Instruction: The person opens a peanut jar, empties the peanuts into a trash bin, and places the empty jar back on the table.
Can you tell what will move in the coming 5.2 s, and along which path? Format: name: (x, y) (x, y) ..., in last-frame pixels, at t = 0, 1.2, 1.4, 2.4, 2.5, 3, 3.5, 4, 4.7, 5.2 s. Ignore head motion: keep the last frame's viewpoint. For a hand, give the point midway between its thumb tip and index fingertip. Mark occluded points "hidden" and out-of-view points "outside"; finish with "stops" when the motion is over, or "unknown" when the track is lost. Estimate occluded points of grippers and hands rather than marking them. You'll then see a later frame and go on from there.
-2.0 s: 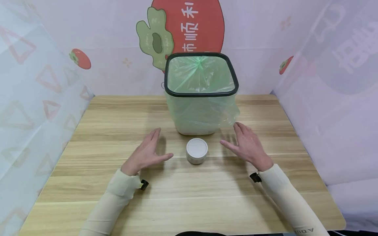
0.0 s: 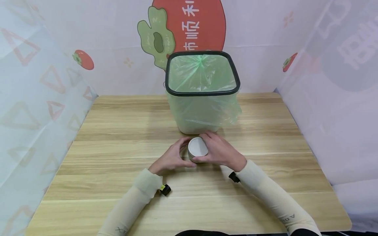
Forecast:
clear peanut jar: hidden hidden hidden hidden hidden hidden (192, 156) (193, 153) (194, 147) (193, 147)
white round jar lid: (198, 147) (194, 144) (193, 144) (191, 145) (191, 145) (192, 146) (195, 146) (197, 141) (197, 135) (196, 134)
right hand: (193, 149) (190, 147) (189, 147) (188, 149) (188, 149) (188, 149) (189, 150) (192, 139) (193, 138) (192, 134)

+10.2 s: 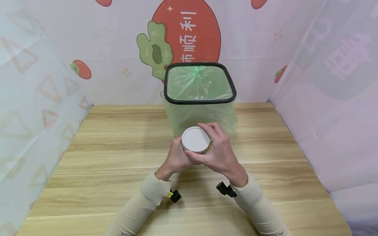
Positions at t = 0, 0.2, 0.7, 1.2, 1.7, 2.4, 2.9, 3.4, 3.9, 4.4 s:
white round jar lid: (196, 139) (196, 139) (202, 136) (213, 132) (225, 133) (226, 148) (218, 155) (214, 162) (211, 165) (211, 165)
right hand: (189, 140) (190, 139) (196, 136) (208, 132) (220, 133) (221, 148) (213, 155) (211, 162) (209, 166) (208, 166)

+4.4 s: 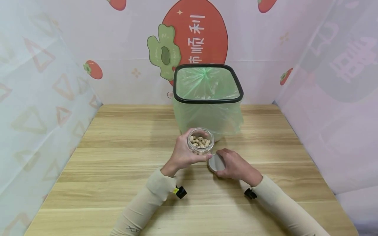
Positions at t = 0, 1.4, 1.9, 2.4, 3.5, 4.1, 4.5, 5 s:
clear peanut jar: (200, 143) (197, 140) (189, 137) (181, 131) (167, 112) (158, 103) (156, 100) (156, 93)
left hand: (206, 145) (203, 142) (196, 139) (189, 133) (174, 116) (165, 106) (163, 102) (163, 95)
right hand: (214, 164) (224, 153) (233, 141) (242, 123) (243, 85) (244, 82) (238, 83) (237, 85)

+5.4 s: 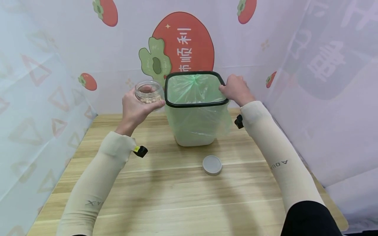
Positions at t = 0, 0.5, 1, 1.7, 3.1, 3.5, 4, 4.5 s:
clear peanut jar: (149, 94) (147, 85) (147, 79) (153, 73) (164, 67) (168, 67) (171, 67) (173, 68)
left hand: (155, 95) (153, 87) (152, 80) (154, 76) (161, 66) (163, 66) (164, 64) (165, 62)

